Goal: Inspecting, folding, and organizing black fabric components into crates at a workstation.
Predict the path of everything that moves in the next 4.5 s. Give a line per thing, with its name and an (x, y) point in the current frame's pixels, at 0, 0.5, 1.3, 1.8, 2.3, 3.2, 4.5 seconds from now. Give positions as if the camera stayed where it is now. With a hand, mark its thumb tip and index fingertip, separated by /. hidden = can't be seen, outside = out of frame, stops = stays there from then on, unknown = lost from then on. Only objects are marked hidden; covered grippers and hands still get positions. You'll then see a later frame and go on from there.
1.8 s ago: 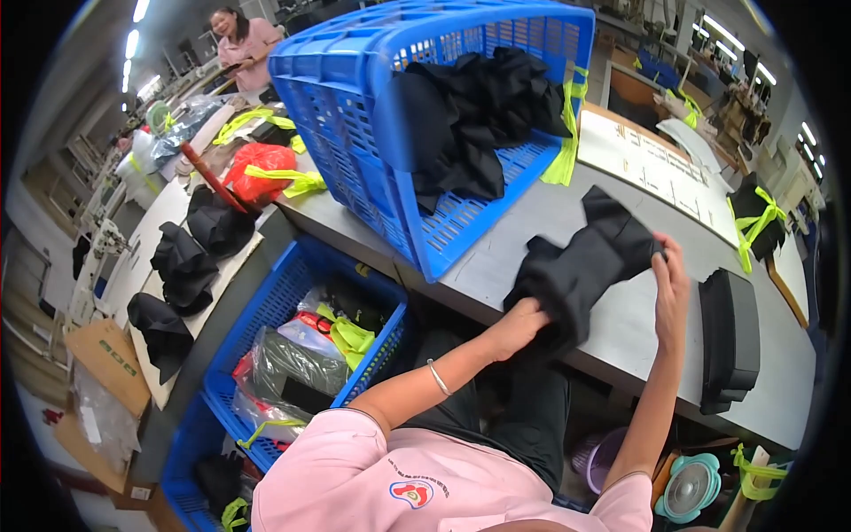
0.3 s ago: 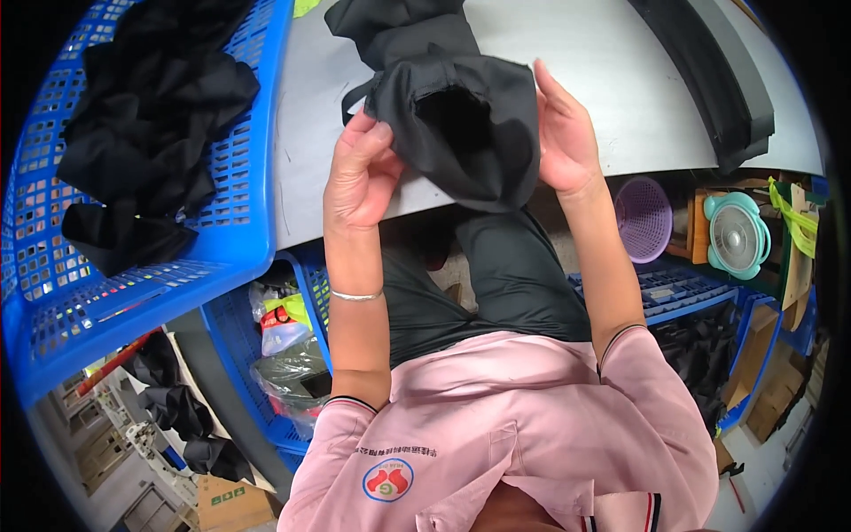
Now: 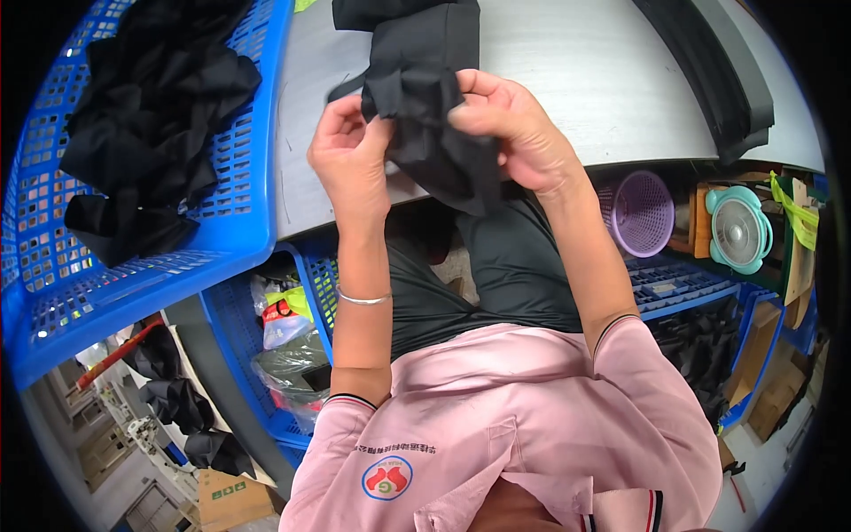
black fabric sleeve with loop: (425, 86) (435, 82) (412, 39) (412, 39) (412, 39) (448, 46) (515, 112)
dark gray foam insert: hidden hidden (706, 13) (467, 125) (399, 232) (508, 221) (518, 220)
left hand: (387, 116)/(368, 100) (378, 129)/(326, 110) (415, 202)/(394, 166) (496, 232)/(515, 134) (402, 243)/(412, 177) (404, 129)/(425, 77) (497, 241)/(438, 182)
right hand: (465, 103)/(459, 94) (513, 110)/(516, 75) (732, 58)/(729, 55) (533, 240)/(538, 239) (497, 270)/(510, 272) (535, 264)/(539, 209) (536, 128)/(512, 103)

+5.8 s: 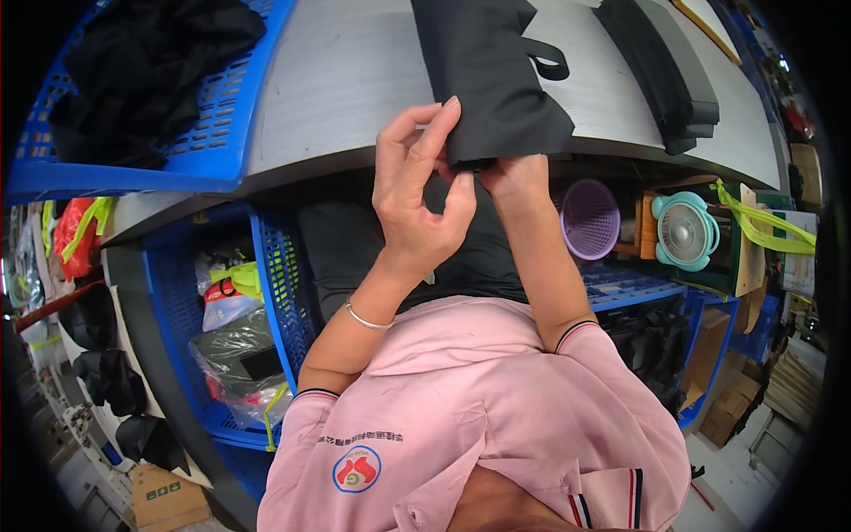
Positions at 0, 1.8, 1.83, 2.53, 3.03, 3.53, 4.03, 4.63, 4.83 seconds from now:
black fabric sleeve with loop: (489, 77) (466, 74) (467, 75) (419, 155) (457, 196) (460, 212) (462, 209) (472, 174) (452, 189)
left hand: (449, 172)/(455, 109) (419, 176)/(410, 142) (418, 179)/(413, 149) (397, 165)/(404, 169) (403, 177)/(414, 160) (409, 183)/(428, 172) (422, 196)/(423, 172) (439, 199)/(444, 178) (437, 198)/(441, 179)
right hand: (505, 94)/(484, 73) (430, 174)/(432, 150) (433, 173)/(436, 151) (525, 202)/(519, 190) (493, 183)/(490, 180) (485, 198)/(477, 189) (489, 193)/(502, 212) (567, 183)/(570, 144) (548, 224)/(557, 214)

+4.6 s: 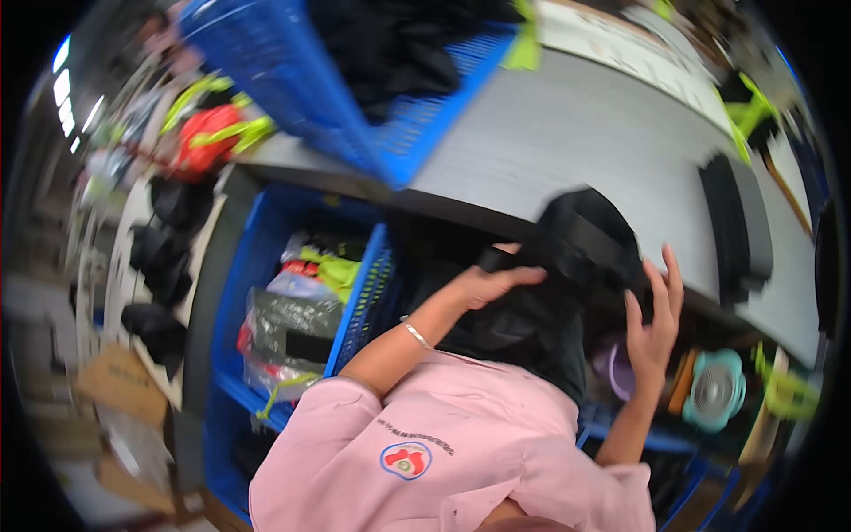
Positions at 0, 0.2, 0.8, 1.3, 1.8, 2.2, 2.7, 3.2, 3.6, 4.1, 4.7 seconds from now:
black fabric sleeve with loop: (574, 263) (561, 265) (541, 234) (616, 300) (629, 332) (630, 509) hidden hidden hidden hidden hidden
black fabric sleeve with loop: hidden hidden hidden hidden hidden hidden hidden hidden (428, 65) (581, 184) (569, 199)
left hand: (542, 275)/(549, 262) (543, 272)/(548, 261) (514, 261)/(525, 247) (557, 335)/(569, 324) (557, 322)/(568, 301) (547, 314)/(553, 305) (565, 285)/(565, 275) (497, 128)/(497, 116) (455, 92)/(460, 90) (546, 238)/(557, 238) (524, 235)/(521, 193)
right hand: (636, 296)/(647, 264) (612, 322)/(622, 314) (625, 324)/(655, 266) (633, 319)/(643, 299) (641, 384)/(640, 378) outside/(648, 530) outside (669, 308)/(695, 296) (639, 256)/(644, 240) (582, 236)/(581, 216) (602, 238)/(601, 224)

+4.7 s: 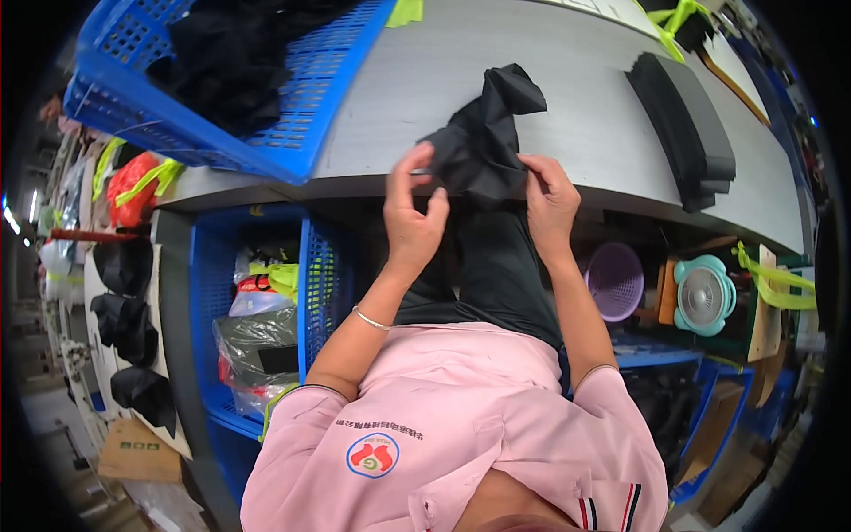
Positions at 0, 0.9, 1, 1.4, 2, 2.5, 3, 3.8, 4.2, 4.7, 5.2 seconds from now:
black fabric sleeve with loop: (481, 140) (505, 166) (516, 168) (545, 157) (551, 186) (574, 208) (523, 175) (511, 245) (519, 290) (436, 252) (393, 249)
left hand: (442, 190)/(425, 148) (485, 172)/(472, 149) (496, 177)/(488, 154) (540, 186)/(550, 180) (571, 315)/(590, 305) (537, 280)/(540, 272) (494, 113)/(496, 119) (523, 195)/(527, 186) (511, 251)/(530, 256) (391, 104)/(397, 93) (411, 142)/(412, 121)
right hand: (531, 171)/(524, 157) (499, 245)/(498, 233) (499, 252)/(493, 238) (512, 206)/(510, 191) (538, 205)/(542, 181) (555, 163)/(560, 136) (494, 169)/(495, 158) (541, 197)/(541, 184) (526, 193)/(519, 200) (434, 249)/(425, 251) (440, 213)/(452, 202)

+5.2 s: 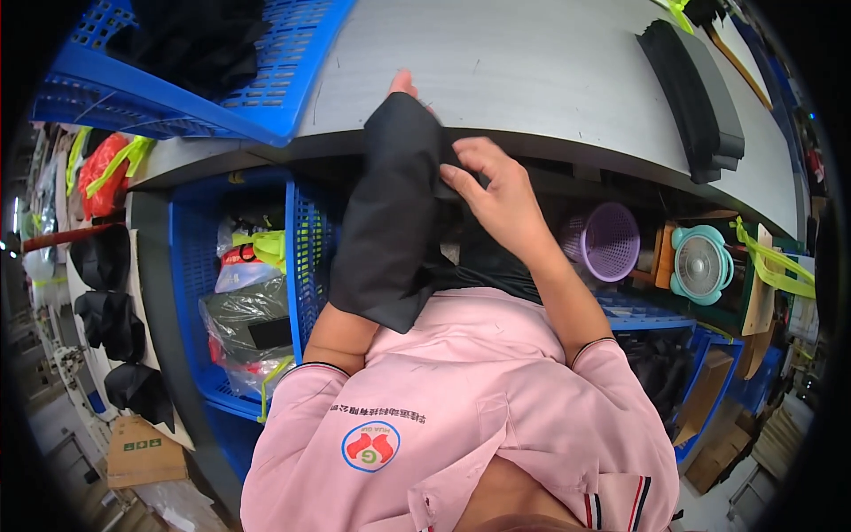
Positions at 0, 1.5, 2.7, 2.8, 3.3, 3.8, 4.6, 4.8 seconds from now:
black fabric sleeve with loop: (392, 213) (456, 96) (496, 65) (496, 64) (501, 60) (479, 55) (478, 40) (476, 34)
dark gray foam insert: hidden hidden hidden hidden hidden hidden (721, 90) (708, 75)
left hand: (410, 92)/(409, 70) (432, 142)/(441, 129) (488, 90)/(485, 78) (480, 89)/(476, 77) (482, 73)/(471, 62) (462, 93)/(457, 59) (467, 34)/(464, 25) (479, 44)/(466, 13)
right hand: (448, 172)/(461, 160) (563, 41)/(549, 34) (553, 94)/(540, 93) (563, 91)/(548, 91) (538, 95)/(547, 83) (545, 99)/(544, 78) (670, 96)/(693, 85) (704, 111)/(713, 108)

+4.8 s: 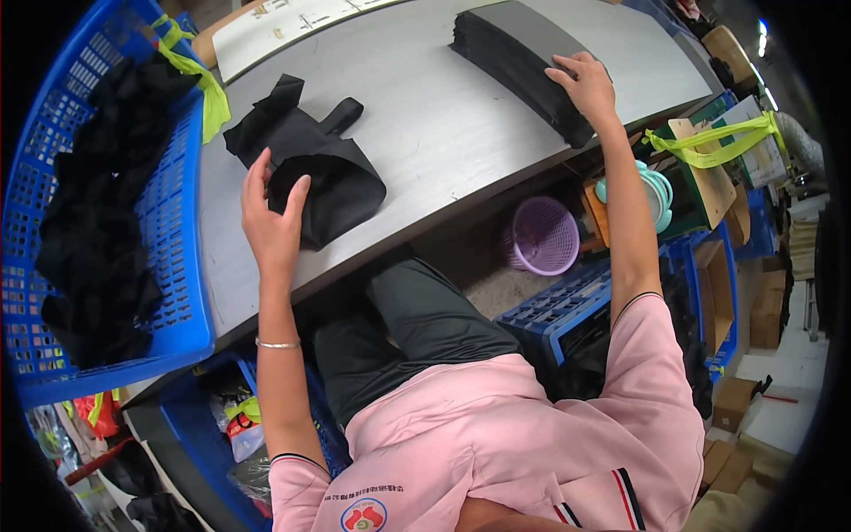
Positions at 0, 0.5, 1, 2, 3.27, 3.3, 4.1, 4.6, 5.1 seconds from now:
black fabric sleeve with loop: (308, 160) (308, 160) (308, 160) (293, 157) (405, 164) (411, 163) (404, 187) (411, 182) (390, 164)
dark gray foam insert: (532, 32) (459, 136) (398, 283) (377, 275) (420, 288) (423, 285) (434, 299) (421, 297) hidden
left hand: (302, 179)/(277, 156) (388, 252)/(403, 223) (379, 295)/(431, 241) (289, 235)/(280, 210) (407, 327)/(400, 310) (404, 324)/(387, 305) (413, 280)/(398, 252) (405, 298)/(386, 259) (353, 281)/(344, 249)
right hand: (549, 70)/(557, 59) (477, 195)/(484, 199) (453, 332)/(449, 326) (416, 278)/(403, 255) (428, 207)/(423, 189) (431, 204)/(424, 187) (445, 225)/(416, 209) (441, 215)/(415, 202) (392, 249)/(387, 227)

